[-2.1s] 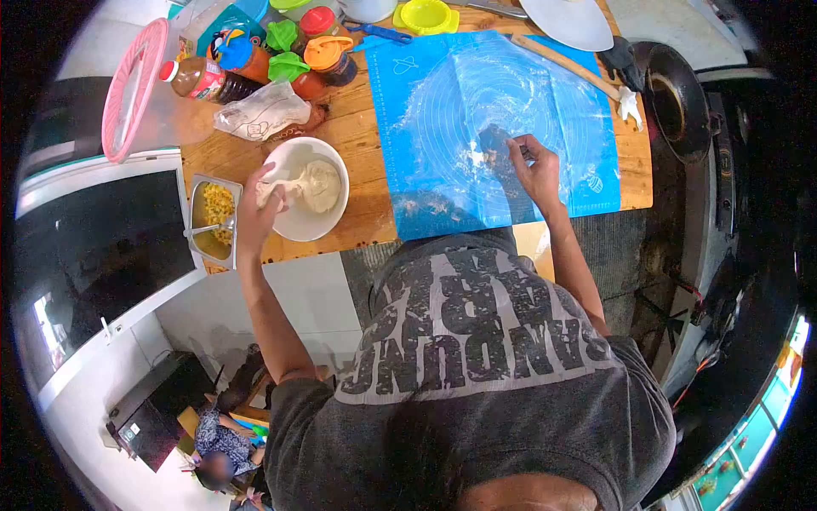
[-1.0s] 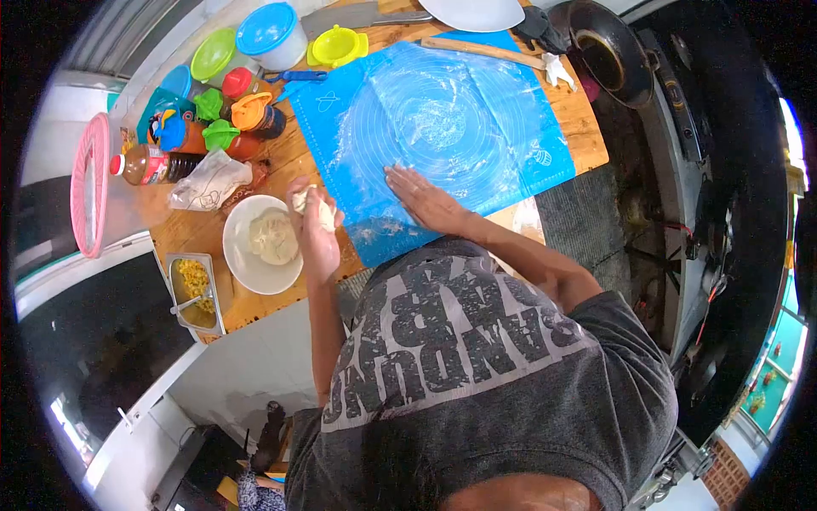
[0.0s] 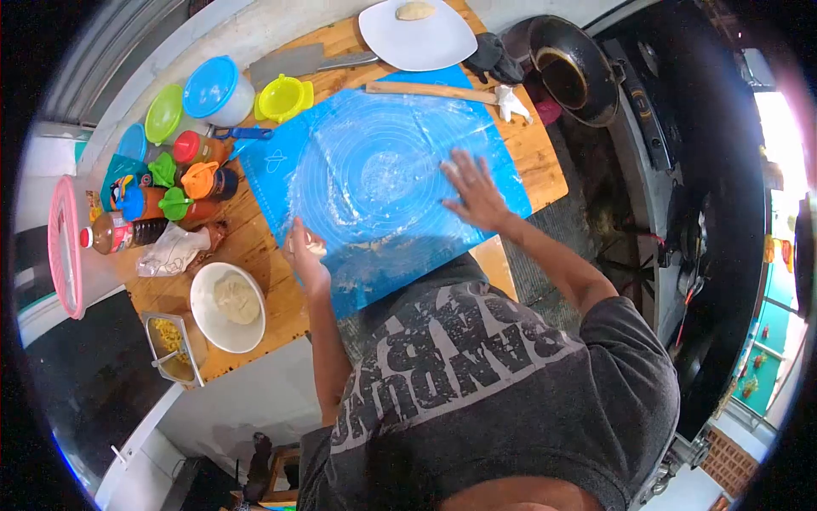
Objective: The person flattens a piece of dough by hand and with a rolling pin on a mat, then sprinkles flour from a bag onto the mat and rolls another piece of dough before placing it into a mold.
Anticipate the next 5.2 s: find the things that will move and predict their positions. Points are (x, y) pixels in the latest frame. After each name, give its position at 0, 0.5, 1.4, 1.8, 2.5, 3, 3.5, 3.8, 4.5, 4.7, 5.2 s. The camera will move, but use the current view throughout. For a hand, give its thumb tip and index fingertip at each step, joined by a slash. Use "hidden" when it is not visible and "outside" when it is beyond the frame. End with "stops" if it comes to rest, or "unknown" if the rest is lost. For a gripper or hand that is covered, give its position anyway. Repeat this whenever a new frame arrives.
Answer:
piece of pale dough: (313, 248) (327, 185) (393, 189) (414, 190) (411, 185) (413, 190) (429, 201) stops
wooden rolling pin: (433, 89) (433, 89) (433, 89) (433, 89) (426, 91) (437, 103) (419, 180) (429, 193) (392, 148) (403, 157) (381, 132)
left hand: (297, 217)/(304, 237) (347, 170)/(340, 165) (412, 176)/(401, 161) (433, 147)/(426, 152) (418, 178)/(402, 146) (424, 166)/(401, 143) (403, 168)/(390, 143) (409, 201)/(396, 168) (358, 122)/(333, 97) (368, 145)/(347, 121) (336, 106)/(323, 88)
right hand: (444, 200)/(445, 163) (408, 259)/(382, 245) (428, 165)/(432, 159) (443, 126)/(439, 118) (449, 98)/(448, 82) (466, 120)/(464, 102) (449, 183)/(442, 167) (449, 191)/(444, 171) (404, 125)/(399, 98) (412, 149)/(398, 124) (384, 100)/(383, 71)

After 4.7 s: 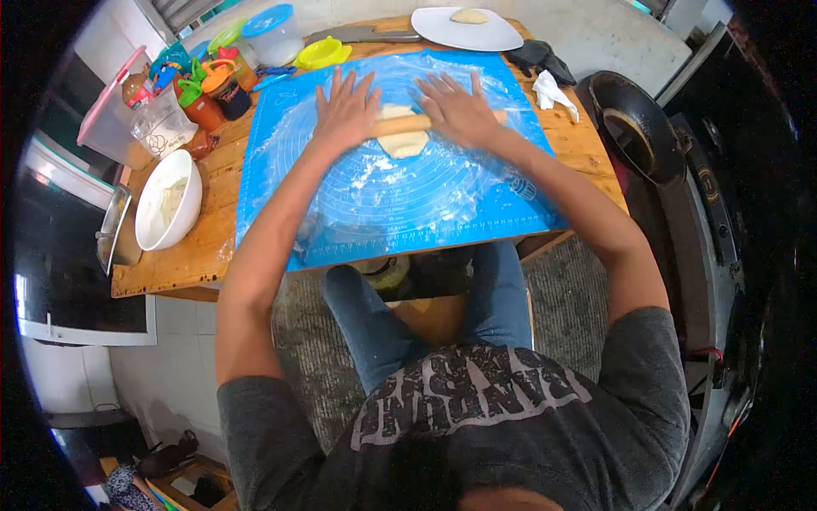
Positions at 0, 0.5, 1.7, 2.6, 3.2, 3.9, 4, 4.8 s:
piece of pale dough: (401, 133) (401, 133) (393, 113) (375, 140) (373, 132) stops
wooden rolling pin: (416, 123) (404, 98) (408, 92) (396, 97) (394, 131) (393, 120) (398, 123) (406, 174)
left hand: (375, 95)/(362, 70) (354, 54)/(346, 35) (437, 180)/(419, 132) (358, 176)/(349, 164) (370, 171)/(341, 129) (356, 136)/(356, 125) (372, 155)/(370, 125) (359, 218)/(355, 198)
right hand: (420, 105)/(414, 82) (412, 64)/(418, 38) (401, 85)/(399, 64) (401, 110)/(388, 90) (402, 117)/(393, 96) (394, 80)/(393, 66) (396, 92)/(396, 73) (466, 168)/(443, 140)

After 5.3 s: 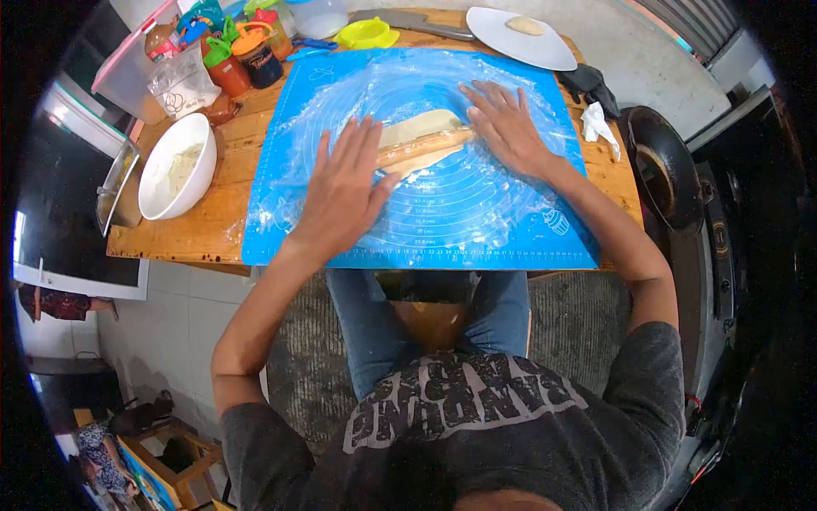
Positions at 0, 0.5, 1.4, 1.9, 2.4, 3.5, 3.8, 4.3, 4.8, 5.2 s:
wooden rolling pin: (437, 141) (424, 109) (421, 129) (406, 97) (424, 96) (415, 105) (400, 93) (416, 79) (427, 109) (441, 136)
left hand: (387, 176)/(377, 124) (369, 99)/(360, 74) (372, 152)/(367, 113) (347, 67)/(337, 45) (361, 84)/(353, 66) (376, 87)/(377, 54) (359, 59)/(351, 35) (372, 83)/(367, 73) (373, 124)/(358, 97) (382, 197)/(377, 150)
right hand: (469, 119)/(462, 89) (440, 74)/(442, 46) (449, 126)/(453, 93) (440, 52)/(445, 25) (515, 86)/(514, 85) (452, 83)/(440, 69) (440, 65)/(436, 52) (446, 83)/(438, 68) (457, 117)/(466, 79) (479, 194)/(491, 129)

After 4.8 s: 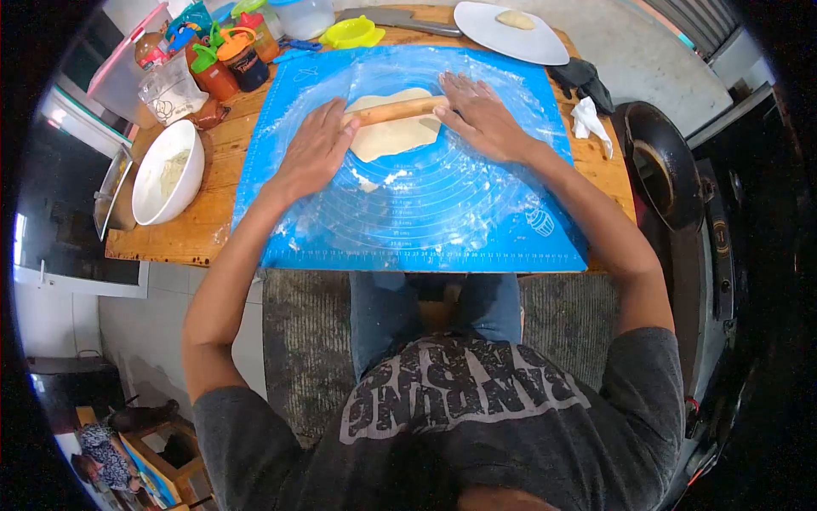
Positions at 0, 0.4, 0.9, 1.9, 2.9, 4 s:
wooden rolling pin: (406, 109) (416, 137) (407, 148) (395, 147) (374, 110) (499, 46)
left hand: (351, 126)/(338, 99) (358, 200)/(352, 152) (350, 133)/(331, 96) (383, 218)/(351, 161) (333, 127)/(319, 119) (386, 96)/(386, 91)
right hand: (435, 115)/(447, 76) (456, 195)/(470, 127) (452, 125)/(452, 89) (431, 121)/(413, 97) (408, 97)/(413, 83) (532, 79)/(545, 71)

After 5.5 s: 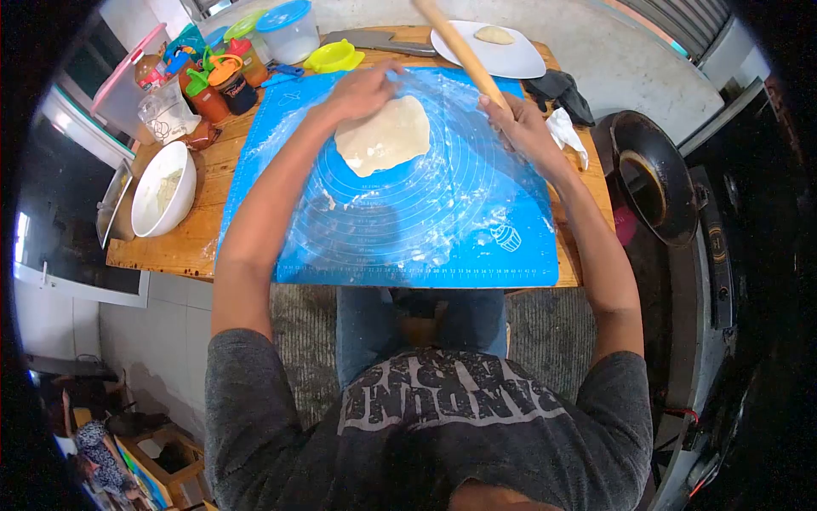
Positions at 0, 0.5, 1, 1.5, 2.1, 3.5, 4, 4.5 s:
wooden rolling pin: (468, 59) (403, 101) (395, 123) (395, 115) (398, 97) (396, 153) (392, 170) (380, 146)
left hand: (399, 86)/(399, 76) (356, 113)/(354, 107) (354, 151)/(354, 115) (368, 136)/(352, 99) (367, 97)/(360, 73) (346, 184)/(352, 145) (352, 190)/(342, 146) (358, 231)/(335, 178)
right hand: (481, 102)/(482, 112) (443, 134)/(451, 121) (441, 131)/(421, 110) (428, 111)/(417, 98) (423, 103)/(411, 86) (452, 171)/(438, 140) (454, 173)/(434, 146) (441, 131)/(407, 119)

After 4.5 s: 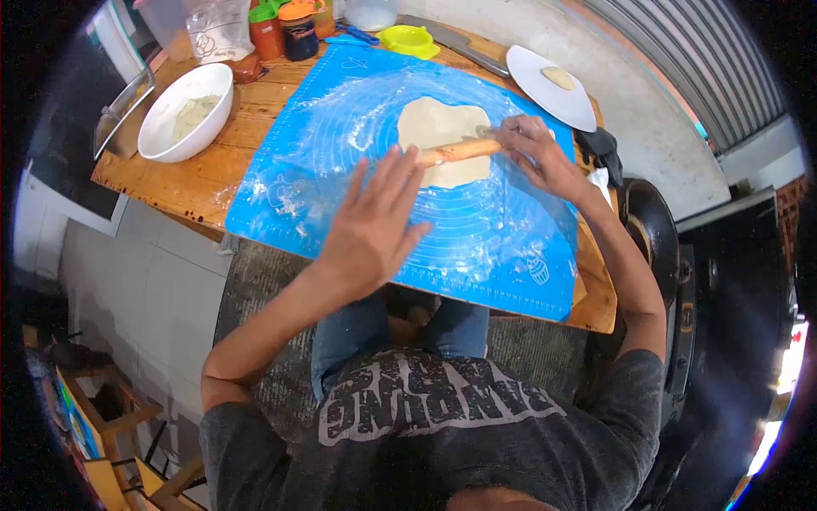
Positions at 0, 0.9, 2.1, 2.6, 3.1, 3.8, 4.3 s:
wooden rolling pin: (460, 151) (423, 98) (460, 111) (482, 94) (544, 120) stops
left hand: (420, 229)/(417, 168) (391, 89)/(355, 60) (446, 92)/(453, 74) (432, 71)/(434, 42) (251, 27)/(233, 30) (396, 34)/(392, 32) (400, 36)/(393, 25)
right hand: (511, 156)/(488, 133) (428, 61)/(436, 54) (487, 131)/(476, 105) (513, 119)/(515, 104) (502, 110)/(511, 113) (480, 114)/(486, 110) (469, 100)/(472, 100)

